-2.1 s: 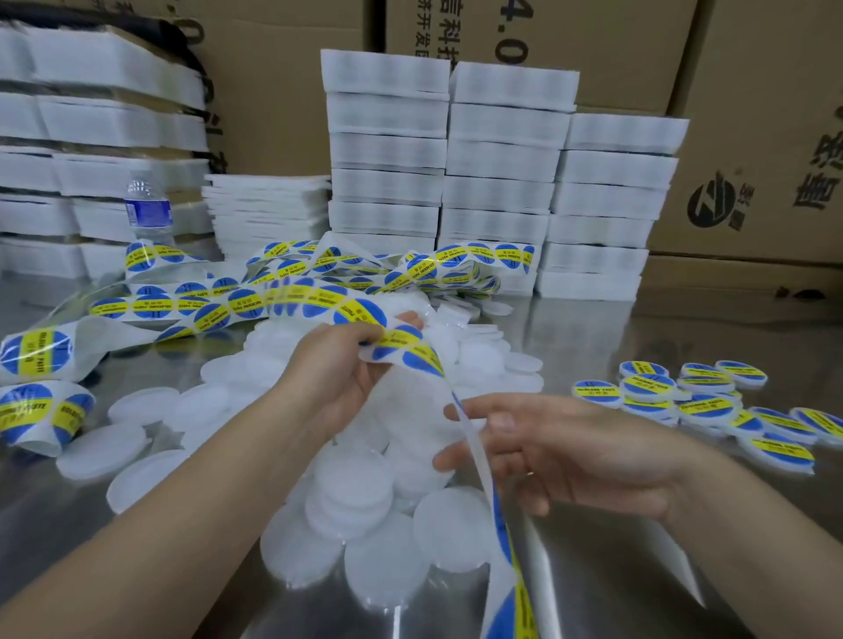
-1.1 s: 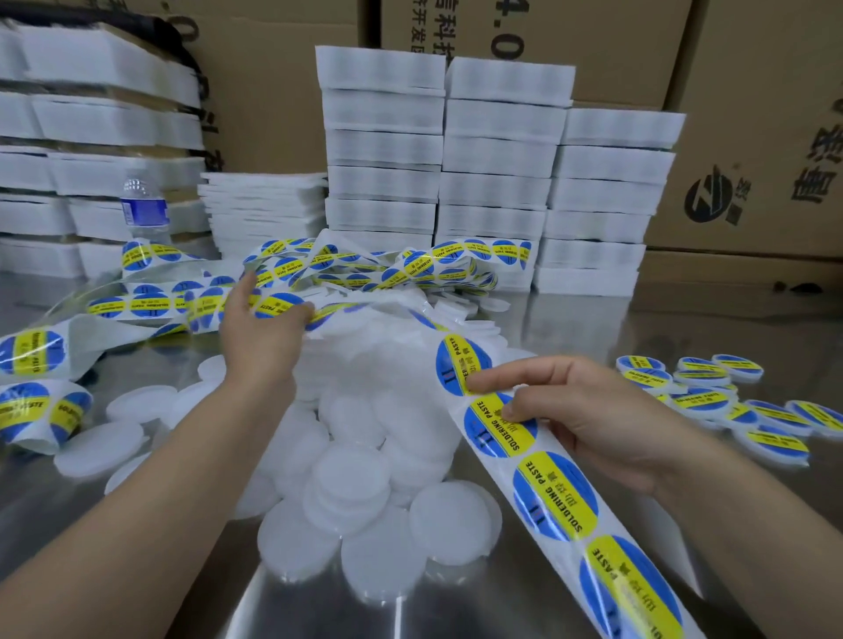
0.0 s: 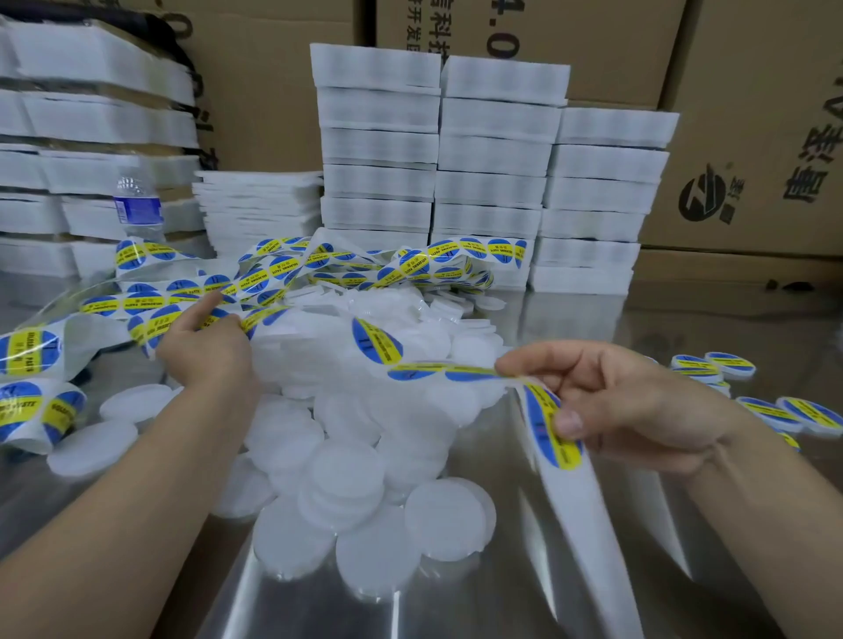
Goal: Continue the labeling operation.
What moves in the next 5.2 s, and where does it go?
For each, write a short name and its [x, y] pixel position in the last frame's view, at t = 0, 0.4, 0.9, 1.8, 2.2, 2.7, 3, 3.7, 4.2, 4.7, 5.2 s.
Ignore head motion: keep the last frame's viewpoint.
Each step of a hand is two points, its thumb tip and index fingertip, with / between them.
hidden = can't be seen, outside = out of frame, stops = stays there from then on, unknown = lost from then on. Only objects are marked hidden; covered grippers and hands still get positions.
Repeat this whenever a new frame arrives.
strip of blue and yellow labels: [369, 340] [370, 351] [367, 309] [342, 362] [321, 356] [363, 358] [365, 375] [412, 395] [401, 385] stops
round blue and yellow label: [551, 426] [495, 411] [496, 414] [540, 545] [506, 398] [456, 339] [449, 347] [507, 284] [477, 316] [460, 350] [447, 358]
round white plastic lid: [414, 422] [414, 422] [414, 422] [414, 422] [414, 422] [414, 422] [425, 428] [461, 373] [443, 355] [447, 358] [449, 362]
round blue and yellow label: [472, 374] [465, 368] [458, 362] [446, 454] [350, 550] hidden hidden hidden hidden hidden hidden
round blue and yellow label: [414, 372] [415, 362] [417, 351] [387, 408] [336, 468] hidden hidden hidden hidden hidden hidden
left hand: [232, 314]/[213, 286] [245, 305]/[224, 280] [257, 290]/[221, 274] [270, 303]/[236, 271] [299, 305]/[305, 279] [380, 345]/[395, 307] [382, 365]/[408, 333] [440, 369]/[440, 383] [426, 362]/[433, 373] [431, 368]/[436, 378] [430, 369]/[435, 377]
right hand: [563, 450]/[500, 376] [496, 434]/[478, 398] [505, 394]/[491, 387] [603, 556]/[584, 527] [582, 405]/[548, 385] [415, 459]/[438, 351] [412, 451]/[435, 355] [444, 403]/[487, 300] [523, 329]/[492, 328] [515, 337]/[474, 353] [506, 342]/[462, 354]

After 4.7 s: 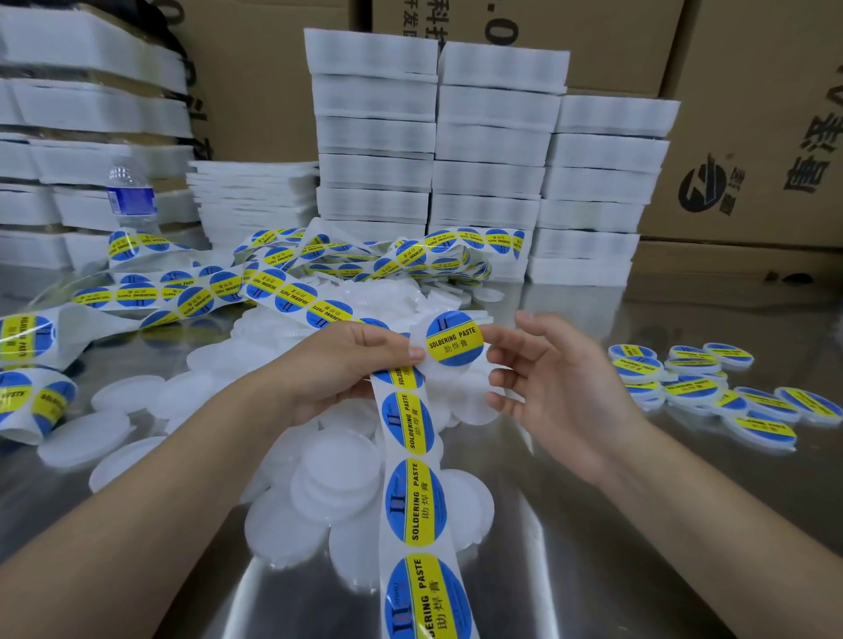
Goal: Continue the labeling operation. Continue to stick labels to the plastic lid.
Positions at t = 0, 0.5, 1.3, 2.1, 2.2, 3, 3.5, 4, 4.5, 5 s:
strip of blue and yellow labels: [399, 379] [399, 380] [398, 380] [402, 374] [402, 374] [425, 409] [429, 407] [429, 403] [417, 380] [391, 352]
round blue and yellow label: [454, 339] [442, 347] [440, 348] [444, 340] [441, 338] [463, 369] [478, 379] [478, 371] [462, 352] [579, 370]
round white plastic lid: [440, 345] [441, 349] [440, 349] [443, 341] [441, 340] [463, 370] [477, 381] [477, 372] [462, 354] [579, 372]
left hand: [425, 358]/[431, 368] [424, 358]/[430, 367] [424, 359]/[430, 369] [427, 349]/[434, 360] [426, 348]/[433, 359] [465, 394]/[456, 402] [474, 387]/[472, 397] [466, 377]/[471, 391] [454, 347]/[459, 366] [384, 309]/[357, 276]
right hand: [510, 325]/[469, 342] [501, 330]/[457, 343] [497, 332]/[454, 339] [488, 337]/[463, 325] [491, 338]/[475, 315] [464, 367]/[465, 363] [477, 347]/[482, 366] [488, 334]/[486, 361] [442, 383]/[462, 336] [566, 378]/[607, 364]

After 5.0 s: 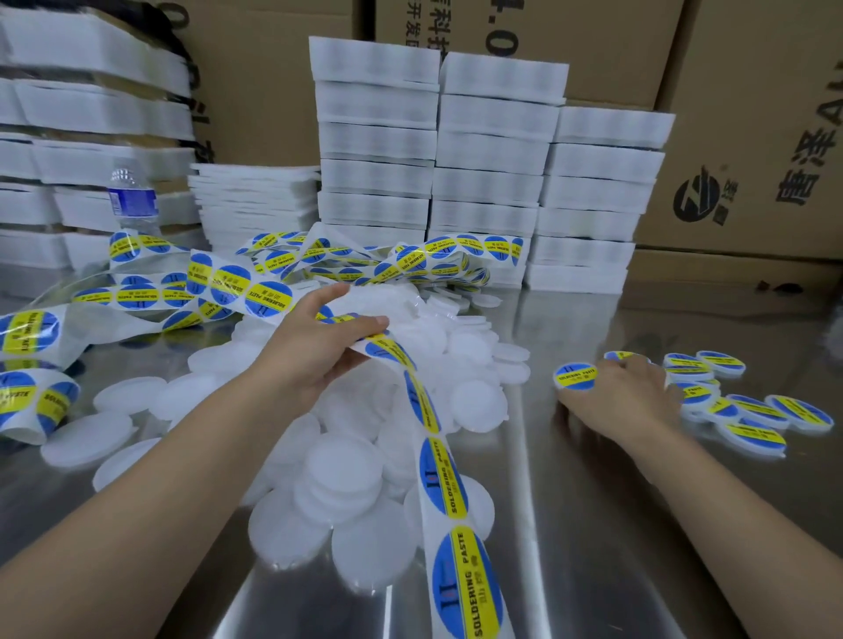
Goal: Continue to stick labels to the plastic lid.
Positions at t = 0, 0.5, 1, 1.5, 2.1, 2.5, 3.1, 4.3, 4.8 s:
strip of blue and yellow labels: [393, 356] [374, 349] [374, 331] [386, 342] [371, 342] [372, 345] [343, 335] [405, 382] [436, 381]
round blue and yellow label: [576, 375] [584, 372] [599, 366] stops
round white plastic lid: [576, 378] [584, 375] [599, 369] stops
round blue and yellow label: hidden hidden [427, 468] [411, 450] [437, 424] [439, 433] [515, 460] [525, 301] [558, 310]
round white plastic lid: [478, 406] [478, 406] [478, 406] [478, 406] [478, 406] [478, 406] [478, 406] [493, 383] [519, 334]
round blue and yellow label: hidden hidden [407, 392] [404, 375] [398, 368] [402, 376] [376, 428] hidden hidden
left hand: [387, 314]/[360, 281] [369, 303]/[375, 307] [350, 309]/[334, 281] [350, 308]/[344, 281] [336, 321]/[345, 286] [336, 322]/[344, 289] [328, 320]/[341, 281] [405, 390]/[445, 374] [435, 388]/[480, 366]
right hand: [563, 383]/[603, 370] [556, 351]/[551, 320] [445, 421]/[419, 366] [425, 463]/[405, 379] [452, 416]/[423, 376] [448, 417]/[439, 404] [565, 313]/[553, 432] [473, 399]/[503, 296] [520, 313]/[547, 292]

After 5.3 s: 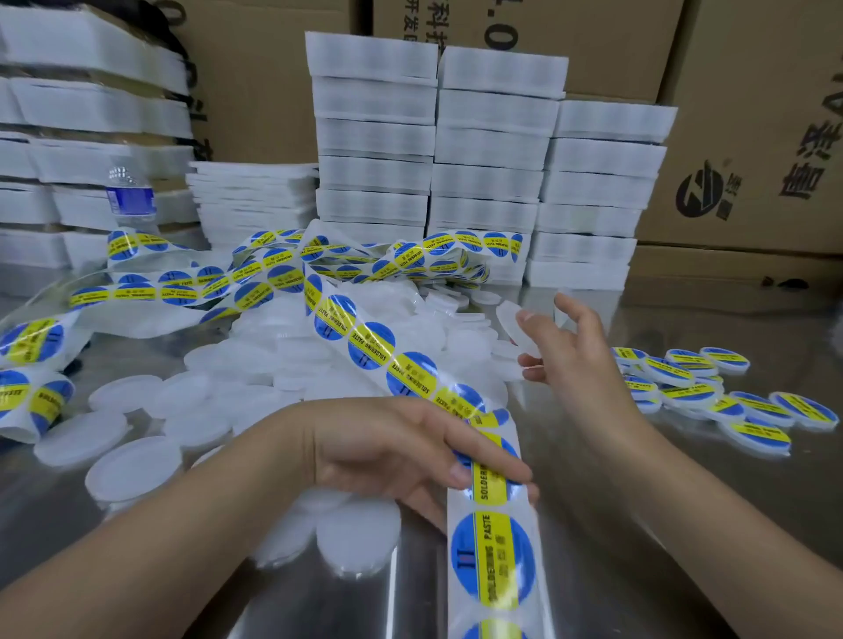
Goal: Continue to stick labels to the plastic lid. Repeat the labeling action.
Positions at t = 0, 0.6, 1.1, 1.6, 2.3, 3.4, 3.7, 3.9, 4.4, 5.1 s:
strip of blue and yellow labels: [468, 415] [448, 414] [432, 394] [412, 379] [422, 384] [425, 392] [431, 406] [432, 410] stops
round blue and yellow label: [564, 314] [517, 310] [510, 319] [503, 328] [464, 340] [466, 354] [476, 368] [478, 372] [478, 375] [480, 385]
round white plastic lid: [520, 328] [494, 340] [479, 360] [446, 334] [460, 344] [463, 354] [475, 369] [476, 373] [478, 377] [480, 387]
left hand: [468, 487]/[524, 472] [468, 408]/[486, 403] [463, 373]/[469, 363] [437, 351]/[450, 360] [450, 364]/[461, 372] [458, 373]/[464, 382] [465, 385]/[473, 392] [466, 383]/[476, 392] [464, 385]/[473, 398] [471, 388]/[477, 398]
right hand: [520, 307]/[550, 286] [492, 313]/[508, 294] [479, 331]/[483, 318] [571, 282]/[523, 318] [533, 298]/[479, 327] [527, 304]/[509, 311] [465, 364]/[477, 351] [461, 369]/[485, 366] [481, 343]/[488, 368] [486, 344]/[488, 375]

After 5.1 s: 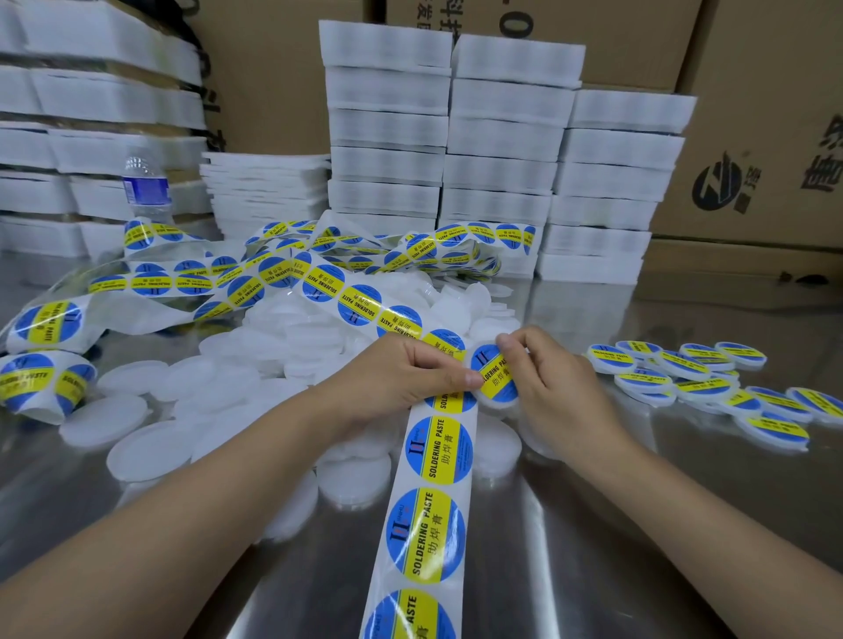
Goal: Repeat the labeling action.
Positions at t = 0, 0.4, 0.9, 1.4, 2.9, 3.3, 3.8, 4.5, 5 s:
strip of blue and yellow labels: [448, 402] [438, 379] [439, 360] [427, 358] [427, 366] [428, 367] [415, 369] [417, 351] [407, 354]
round blue and yellow label: [495, 374] [486, 352] [634, 338] hidden [654, 357] stops
round white plastic lid: [495, 375] [486, 353] [634, 341] hidden [654, 359] stops
round blue and yellow label: hidden hidden hidden [442, 497] [444, 427] [440, 435] [492, 398] [551, 333] [567, 313]
round white plastic lid: [551, 437] [551, 437] [551, 437] [551, 437] [551, 437] [551, 437] [551, 437] [552, 439] [543, 398]
left hand: [487, 376]/[492, 386] [472, 356]/[478, 369] [454, 362]/[473, 330] [432, 327]/[446, 312] [417, 326]/[428, 296] [418, 329]/[429, 297] [415, 338]/[431, 301] [425, 315]/[419, 275] [417, 360]/[410, 260]
right hand: [501, 334]/[502, 365] [461, 380]/[475, 318] [611, 348]/[657, 338] [622, 337]/[646, 307] [456, 413]/[451, 408] [459, 433]/[460, 423] [536, 405]/[544, 395] [520, 451]/[522, 341] [516, 402]/[535, 313]

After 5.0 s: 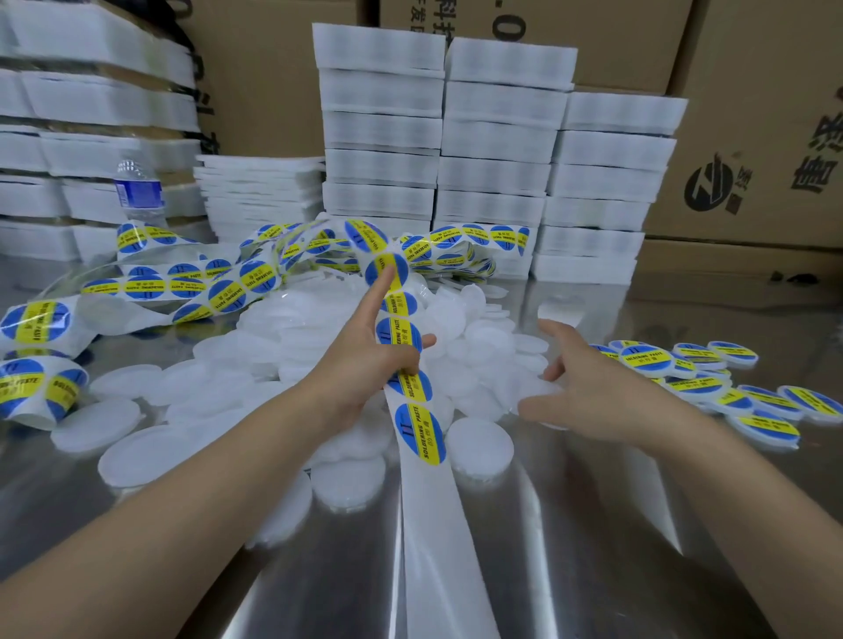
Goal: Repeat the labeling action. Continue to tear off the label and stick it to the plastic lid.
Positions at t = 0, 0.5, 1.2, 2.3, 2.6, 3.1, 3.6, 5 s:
strip of blue and yellow labels: [402, 356] [418, 363] [425, 382] stops
round blue and yellow label: [560, 314] [546, 272] [500, 275] [475, 347] [473, 348] stops
round white plastic lid: [537, 399] [512, 376] [475, 366] [474, 348] [471, 349] stops
left hand: [412, 362]/[404, 262] [417, 371]/[415, 286] [454, 367]/[459, 379] [453, 351]/[463, 364] [456, 351]/[464, 367] [454, 351]/[464, 365] [461, 354]/[466, 367] [452, 355]/[461, 370]
right hand: [510, 403]/[529, 314] [486, 385]/[511, 276] [454, 397]/[470, 294] [530, 310]/[501, 344] [529, 313]/[498, 344] [519, 316]/[498, 342] [484, 340]/[493, 353] [513, 320]/[511, 337]

